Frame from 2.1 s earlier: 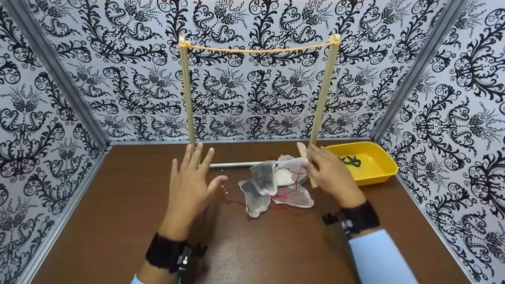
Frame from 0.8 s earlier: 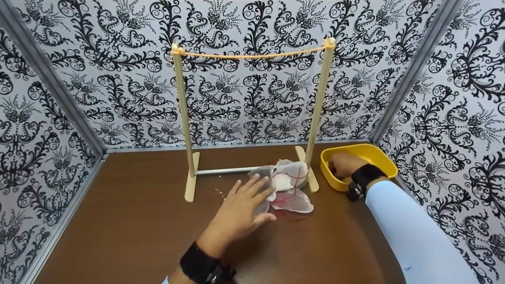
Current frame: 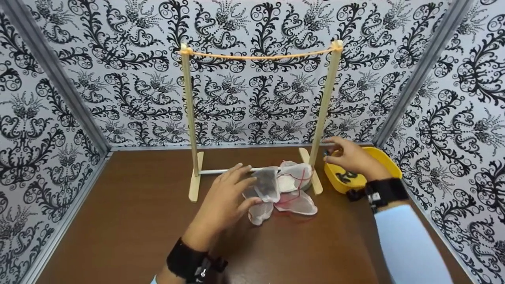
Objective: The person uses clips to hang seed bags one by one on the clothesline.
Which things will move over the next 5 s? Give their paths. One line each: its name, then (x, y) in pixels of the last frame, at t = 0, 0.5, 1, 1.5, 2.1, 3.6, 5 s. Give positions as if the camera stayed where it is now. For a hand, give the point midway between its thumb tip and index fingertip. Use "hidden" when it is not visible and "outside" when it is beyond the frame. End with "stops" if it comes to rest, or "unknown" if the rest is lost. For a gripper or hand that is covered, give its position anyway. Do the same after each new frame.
mesh bag of dark brown seeds: (265, 184) (265, 184) (265, 184) (265, 184) (263, 184) (309, 88) (302, 92)
dark green clip: (327, 150) (270, 162) (251, 173) (245, 172) (234, 170) (282, 53) (299, 64)
left hand: (260, 191) (245, 179) (247, 181) (239, 177) (228, 173) (277, 56) (294, 64)
right hand: (323, 155) (272, 164) (255, 178) (259, 175) (273, 201) (318, 69) (313, 69)

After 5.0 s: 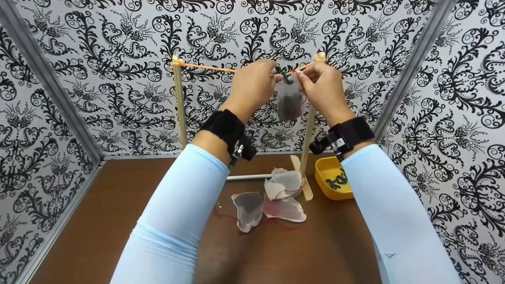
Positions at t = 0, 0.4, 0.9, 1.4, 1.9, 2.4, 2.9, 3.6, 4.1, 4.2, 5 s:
mesh bag of dark brown seeds: (289, 101) (288, 103) (284, 111) stops
dark green clip: (285, 75) (285, 89) stops
dark green clip: hidden hidden hidden hidden hidden hidden hidden hidden (312, 154) (305, 159) (252, 176)
left hand: (281, 75) (258, 92) (202, 164) (184, 200) (186, 204) (188, 207) (187, 206) (187, 205) (187, 206) (188, 204) (239, 181)
right hand: (299, 79) (299, 86) (298, 98) (313, 119) (327, 175) (330, 186) (336, 187) (335, 185) (311, 159) (304, 160) (255, 179)

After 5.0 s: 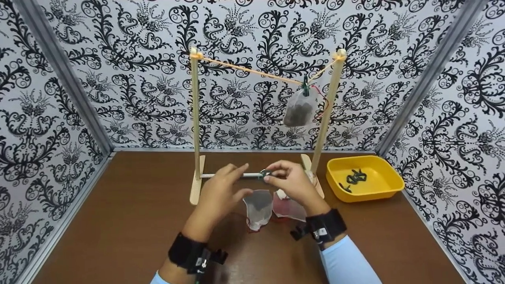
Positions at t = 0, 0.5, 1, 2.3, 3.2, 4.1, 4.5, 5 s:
mesh bag of black seeds: (258, 207) (258, 207) (258, 207) (253, 210) (258, 190) (285, 109) stops
dark green clip: (264, 174) (258, 182) (251, 182) (235, 176) (227, 169) (265, 75) (266, 74) (274, 77)
left hand: (252, 179) (253, 184) (247, 185) (228, 178) (221, 172) (255, 75) (260, 73) (268, 77)
right hand: (267, 177) (261, 183) (261, 183) (266, 225) (262, 177) (292, 95) (290, 91) (286, 91)

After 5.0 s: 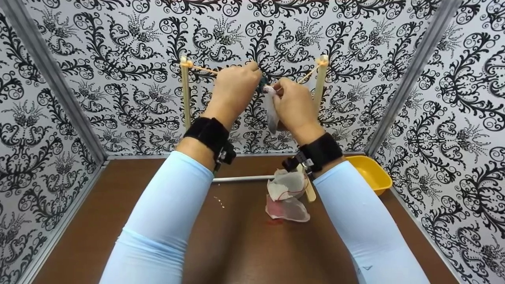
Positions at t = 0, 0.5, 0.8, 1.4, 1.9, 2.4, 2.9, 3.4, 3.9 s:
mesh bag of black seeds: (271, 111) (270, 113) (268, 117) (263, 121) stops
dark green clip: (263, 83) (261, 85) (262, 88) (263, 95) stops
left hand: (256, 83) (259, 83) (262, 88) (218, 149) (188, 192) (191, 199) stops
right hand: (273, 95) (273, 98) (271, 104) (271, 113) (308, 114) (336, 151) (339, 188) (341, 191) (332, 179)

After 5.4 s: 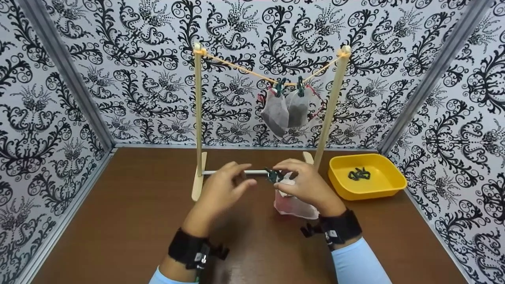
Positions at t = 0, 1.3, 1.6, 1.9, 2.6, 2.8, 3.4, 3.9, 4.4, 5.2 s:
mesh bag of white seeds: (286, 185) (286, 185) (286, 185) (294, 183) (290, 183) (290, 183) (293, 177) (271, 158) (265, 122) (263, 106)
dark green clip: (274, 176) (265, 183) (259, 180) (253, 180) (246, 178) (244, 179) (242, 176) (242, 175) (232, 125) (252, 72)
left hand: (255, 175) (261, 188) (254, 182) (248, 181) (240, 178) (239, 178) (235, 177) (235, 176) (223, 129) (245, 69)
right hand: (275, 180) (268, 187) (282, 177) (306, 172) (310, 179) (308, 180) (300, 170) (281, 143) (269, 102) (265, 87)

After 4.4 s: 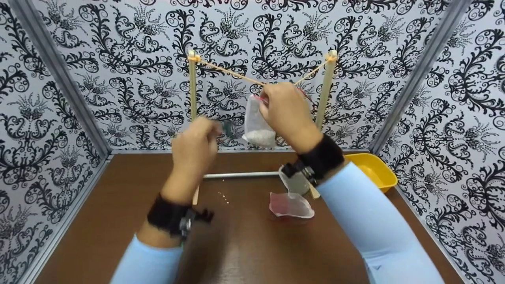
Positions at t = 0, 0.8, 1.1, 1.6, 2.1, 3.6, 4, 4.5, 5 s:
mesh bag of white seeds: (258, 124) (256, 109) (255, 108) (252, 110) (249, 117) stops
dark green clip: (226, 129) (244, 77) (246, 81) (247, 83) (253, 92) stops
dark green clip: hidden hidden hidden hidden hidden (341, 176) (339, 179) (342, 173) (301, 165)
left hand: (218, 132) (238, 74) (241, 76) (244, 85) (223, 133) (197, 196) (197, 196) (197, 196) (208, 186)
right hand: (261, 105) (257, 91) (255, 88) (256, 94) (261, 100) (349, 185) (347, 186) (343, 173) (303, 162)

